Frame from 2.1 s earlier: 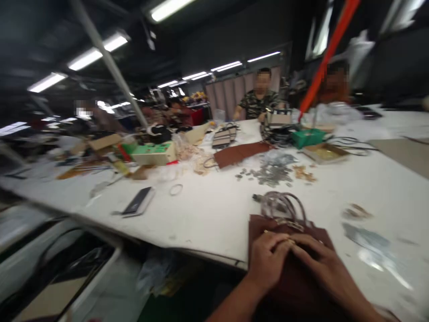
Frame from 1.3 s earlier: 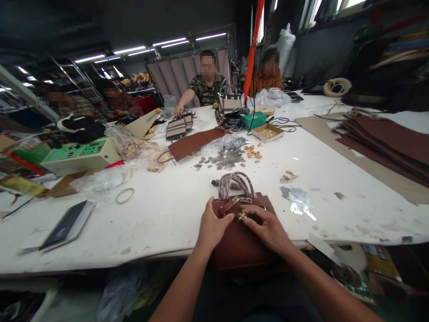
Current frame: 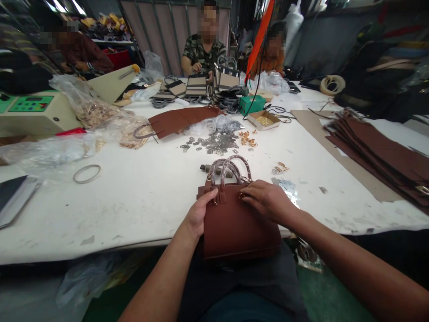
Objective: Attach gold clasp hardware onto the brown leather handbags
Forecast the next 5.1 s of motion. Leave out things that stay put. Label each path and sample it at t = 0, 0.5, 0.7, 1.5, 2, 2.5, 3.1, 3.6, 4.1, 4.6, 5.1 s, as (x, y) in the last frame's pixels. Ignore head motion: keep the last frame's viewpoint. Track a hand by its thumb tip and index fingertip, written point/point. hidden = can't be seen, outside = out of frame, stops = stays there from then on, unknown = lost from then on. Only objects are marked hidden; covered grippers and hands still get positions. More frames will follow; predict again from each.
right hand: (245, 197)/(241, 194) (243, 197)/(236, 192) (245, 198)/(236, 196) (244, 197)/(237, 196) (244, 199)/(239, 199) (243, 201)/(240, 200) (240, 201)/(240, 201) (245, 202)/(238, 200) (247, 204)/(237, 200) (249, 207)/(238, 200) (247, 216)/(237, 200)

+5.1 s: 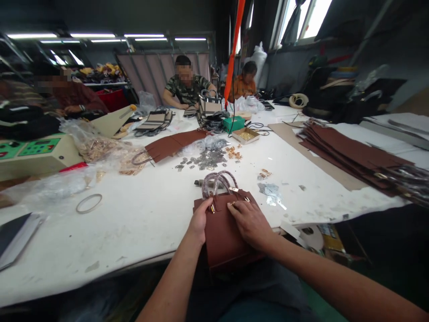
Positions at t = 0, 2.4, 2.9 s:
brown leather handbag with beige lining: (231, 231) (98, 215) (98, 215)
right hand: (238, 218)/(228, 206) (252, 180)/(251, 180) (268, 175)/(267, 174)

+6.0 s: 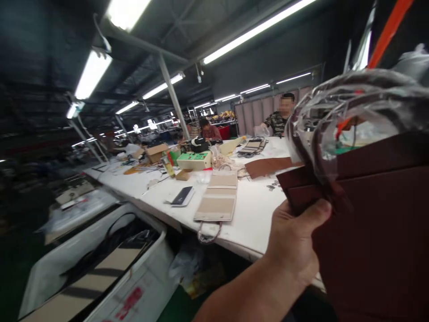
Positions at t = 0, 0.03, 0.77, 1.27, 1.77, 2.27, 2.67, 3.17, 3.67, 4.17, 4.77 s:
brown leather handbag: (372, 228) (365, 219) (328, 245) (317, 253) (327, 242) (336, 249) (335, 255) (337, 252) (341, 258) (329, 252) (325, 251)
small gold strap fitting: hidden hidden hidden (343, 229) (357, 213) (330, 216) (321, 211) (324, 210) (320, 212) (304, 211) (299, 212)
left hand: (334, 207)/(326, 192) (334, 203)/(325, 186) (271, 267)/(288, 268) (295, 288)/(292, 289) unknown

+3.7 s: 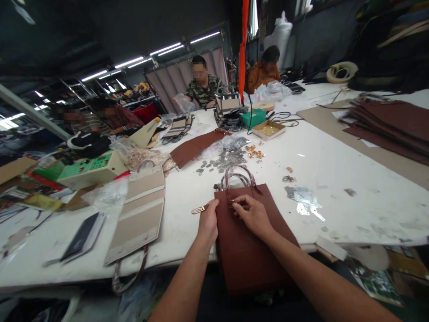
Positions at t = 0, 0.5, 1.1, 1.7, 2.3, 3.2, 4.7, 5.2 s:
brown leather handbag: (253, 240) (242, 236) (238, 239) (238, 240) (243, 232) (249, 237) (253, 250) (253, 250)
small gold strap fitting: (233, 201) (222, 204) (219, 206) (216, 207) (216, 205) hidden hidden hidden
left hand: (218, 201)/(221, 203) (212, 206)/(218, 208) (211, 207)/(218, 209) (211, 208)/(218, 208) (210, 204)/(209, 202) (252, 192)/(255, 195) (256, 205)/(247, 204) (256, 207)/(249, 206)
right hand: (234, 203)/(235, 204) (223, 206)/(225, 208) (220, 209)/(219, 206) (218, 206)/(219, 205) (270, 178)/(269, 178) (251, 206)/(248, 206) (266, 204)/(261, 198) (265, 206)/(262, 204)

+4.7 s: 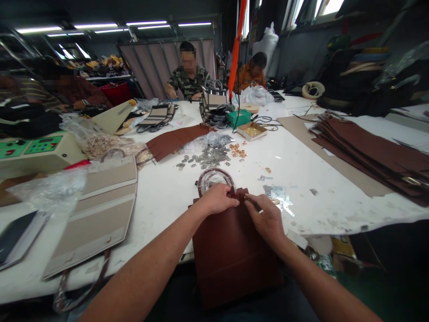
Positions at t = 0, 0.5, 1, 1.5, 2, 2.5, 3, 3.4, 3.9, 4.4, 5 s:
brown leather handbag: (233, 249) (234, 248) (229, 241) (228, 225) (226, 221) (231, 237) stops
gold clasp: hidden hidden hidden hidden (243, 155) (236, 180) (224, 220) stops
left hand: (239, 204)/(230, 203) (239, 205)/(232, 205) (235, 198)/(230, 198) (218, 226)/(221, 227) (217, 224)/(220, 225) (225, 229)/(226, 216) (223, 224)/(225, 218) (222, 223)/(226, 222) (223, 224)/(225, 214) (223, 224)/(224, 217) (223, 224)/(225, 217)
right hand: (248, 202)/(244, 197) (247, 205)/(244, 203) (240, 197)/(246, 198) (243, 160)/(245, 161) (244, 157)/(243, 157) (227, 223)/(228, 228) (229, 223)/(227, 221) (229, 222)/(226, 223) (231, 222)/(229, 223) (229, 224)/(228, 227) (226, 224)/(228, 226)

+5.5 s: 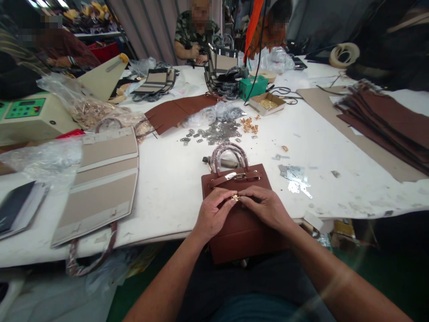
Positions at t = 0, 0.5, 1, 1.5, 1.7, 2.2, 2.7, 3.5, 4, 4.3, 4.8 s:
gold clasp: (236, 197) (236, 198) (236, 196) (223, 179) (224, 183) (237, 183) (249, 177) (237, 178) stops
left hand: (234, 201)/(238, 194) (236, 201)/(238, 197) (232, 200)/(230, 187) (215, 196)/(198, 178) (216, 188)/(200, 174) (220, 183)/(221, 178) (219, 181)/(227, 180) (215, 179)/(228, 177) stops
right hand: (242, 198)/(238, 198) (240, 197)/(236, 201) (238, 201)/(232, 195) (227, 183)/(220, 179) (230, 189)/(220, 182) (242, 186)/(232, 180) (252, 180)/(243, 175) (239, 178)/(234, 176) (243, 179)/(231, 175) (243, 177)/(231, 176) (241, 180)/(233, 179)

